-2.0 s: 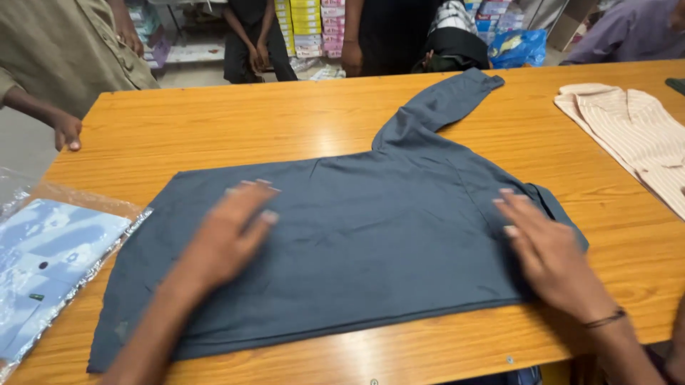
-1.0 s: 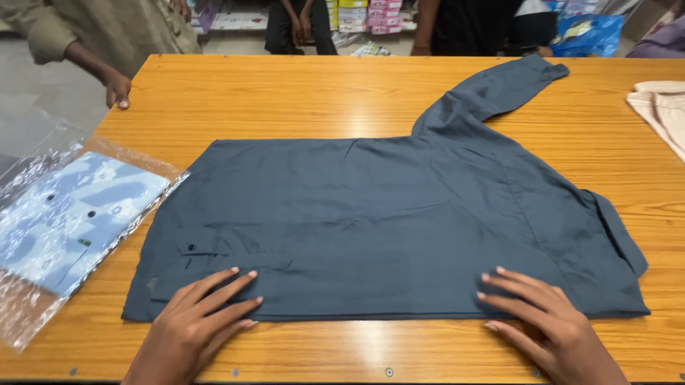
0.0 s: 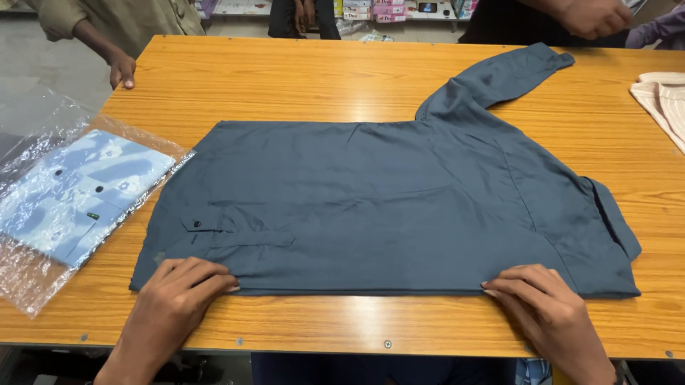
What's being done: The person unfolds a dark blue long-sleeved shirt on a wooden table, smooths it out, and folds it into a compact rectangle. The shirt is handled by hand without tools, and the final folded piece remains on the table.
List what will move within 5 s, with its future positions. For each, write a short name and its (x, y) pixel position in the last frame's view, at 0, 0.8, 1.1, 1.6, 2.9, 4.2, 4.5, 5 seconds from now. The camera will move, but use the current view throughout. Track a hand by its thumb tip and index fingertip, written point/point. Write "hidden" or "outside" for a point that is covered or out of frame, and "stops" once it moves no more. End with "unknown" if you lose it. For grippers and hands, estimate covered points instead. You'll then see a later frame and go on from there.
dark blue long-sleeved shirt: (389, 197) (390, 192) (388, 195) (384, 193) (386, 209) (388, 218) stops
left hand: (223, 290)/(229, 280) (201, 287)/(214, 264) (169, 289)/(194, 263) (248, 251)/(249, 221) (249, 274)/(249, 221) (248, 287)/(247, 231) stops
right hand: (492, 295)/(491, 282) (490, 300)/(487, 286) (491, 303)/(487, 288) (458, 252)/(446, 232) (460, 262)/(457, 209) (461, 277)/(461, 221) stops

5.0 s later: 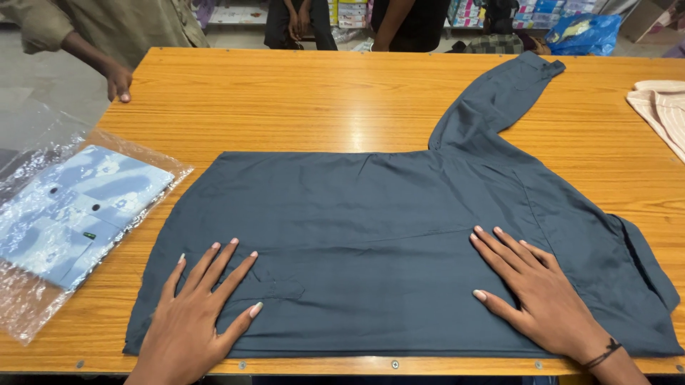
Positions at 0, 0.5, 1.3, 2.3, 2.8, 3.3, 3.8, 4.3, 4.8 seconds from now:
left hand: (258, 308)/(255, 251) (259, 307)/(256, 250) (259, 308)/(256, 251) (256, 305)/(254, 250) (257, 305)/(254, 250) (260, 300)/(255, 240) (332, 195)/(335, 160) (260, 172)/(253, 143) (244, 153)/(245, 147)
right hand: (476, 295)/(475, 237) (475, 292)/(474, 235) (477, 293)/(474, 236) (474, 293)/(471, 237) (475, 293)/(472, 237) (482, 293)/(472, 231) (429, 196)/(419, 160) (447, 188)/(442, 154) (466, 166)/(457, 147)

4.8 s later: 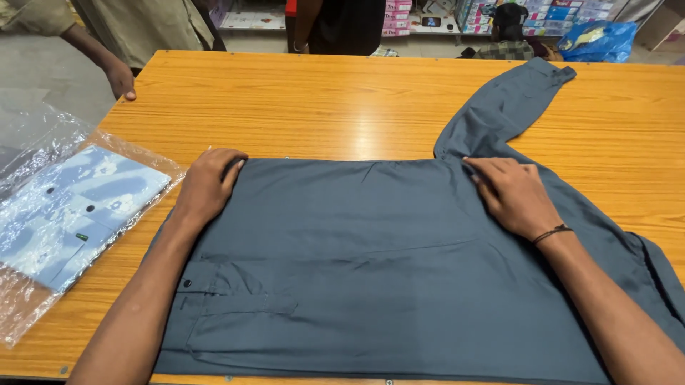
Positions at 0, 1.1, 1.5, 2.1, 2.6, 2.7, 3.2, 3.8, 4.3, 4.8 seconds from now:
dark blue long-sleeved shirt: (404, 249) (404, 250) (401, 250) (408, 268) (410, 257) (407, 251) (403, 247) stops
left hand: (241, 162)/(242, 156) (267, 185)/(259, 152) (268, 184)/(260, 151) (273, 185)/(269, 149) (273, 185)/(267, 148) (273, 183)/(265, 147) (285, 195)/(282, 159) (350, 204)/(350, 168) (273, 184)/(264, 152) (272, 180)/(260, 150)
right hand: (478, 181)/(468, 160) (484, 180)/(480, 168) (505, 144)/(506, 132) (503, 94)/(482, 75) (451, 83)/(450, 71) (448, 110)/(445, 101) (454, 178)/(451, 145) (446, 200)/(445, 166) (482, 187)/(487, 156) (480, 189)/(487, 157)

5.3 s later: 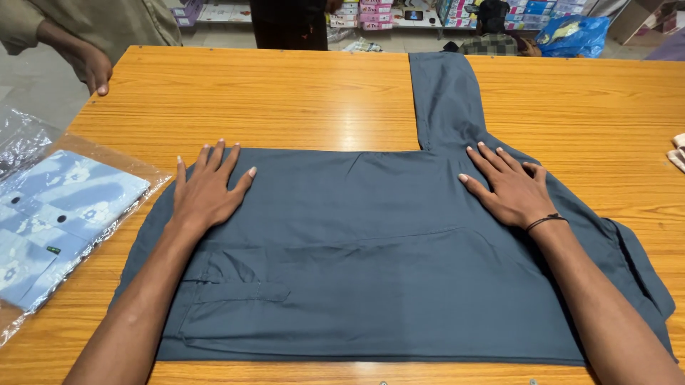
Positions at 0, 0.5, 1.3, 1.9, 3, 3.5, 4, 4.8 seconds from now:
dark blue long-sleeved shirt: (390, 237) (390, 238) (389, 233) (387, 240) (392, 228) (390, 226) (388, 221) (386, 220)
left hand: (252, 174)/(236, 145) (263, 169)/(255, 149) (267, 180)/(257, 149) (268, 182)/(258, 150) (266, 180)/(249, 148) (264, 177)/(245, 147) (256, 172)/(236, 143) (265, 181)/(257, 146)
right hand: (465, 183)/(472, 152) (462, 179)/(469, 144) (492, 158)/(503, 148) (506, 128)/(485, 116) (439, 154)/(442, 127) (457, 175)/(460, 142) (501, 159)/(511, 136) (478, 171)/(480, 137)

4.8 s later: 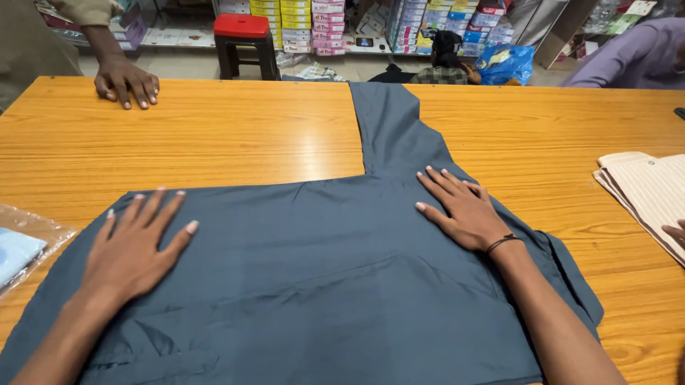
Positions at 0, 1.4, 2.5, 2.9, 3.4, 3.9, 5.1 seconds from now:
left hand: (195, 235)/(187, 195) (362, 228)/(358, 191) (221, 236)/(215, 200) (183, 227)/(169, 194) (185, 224)/(170, 189) (190, 227)/(179, 193) (191, 227)/(179, 193)
right hand: (421, 210)/(421, 175) (380, 241)/(380, 193) (402, 217)/(404, 183) (426, 204)/(432, 173) (421, 208)/(424, 174) stops

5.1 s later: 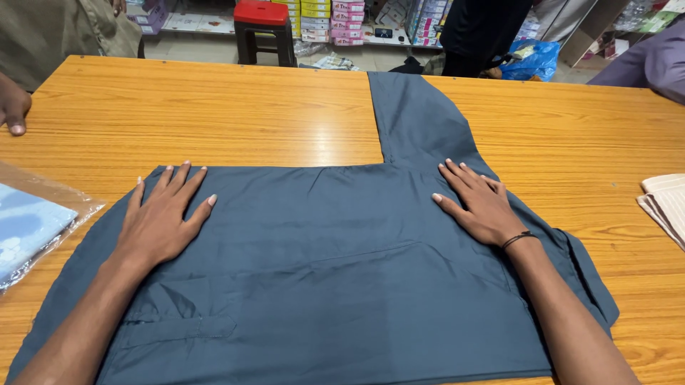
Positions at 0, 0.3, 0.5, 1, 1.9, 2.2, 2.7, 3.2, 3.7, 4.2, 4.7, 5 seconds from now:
left hand: (211, 202)/(201, 169) (211, 202)/(200, 169) (210, 201)/(200, 168) (210, 201)/(201, 168) (211, 202)/(200, 167) (211, 201)/(200, 166) (205, 198)/(187, 164) (194, 192)/(169, 161) (194, 188)/(171, 157) (198, 191)/(173, 161) (198, 196)/(173, 168) (201, 191)/(175, 162)
right hand: (438, 201)/(443, 167) (439, 201)/(444, 167) (439, 200)/(445, 167) (440, 201)/(446, 167) (441, 203)/(446, 168) (442, 203)/(448, 168) (449, 200)/(453, 166) (455, 192)/(463, 165) (453, 188)/(463, 160) (456, 184)/(466, 157) (558, 164)/(501, 164) (654, 179)/(558, 196)

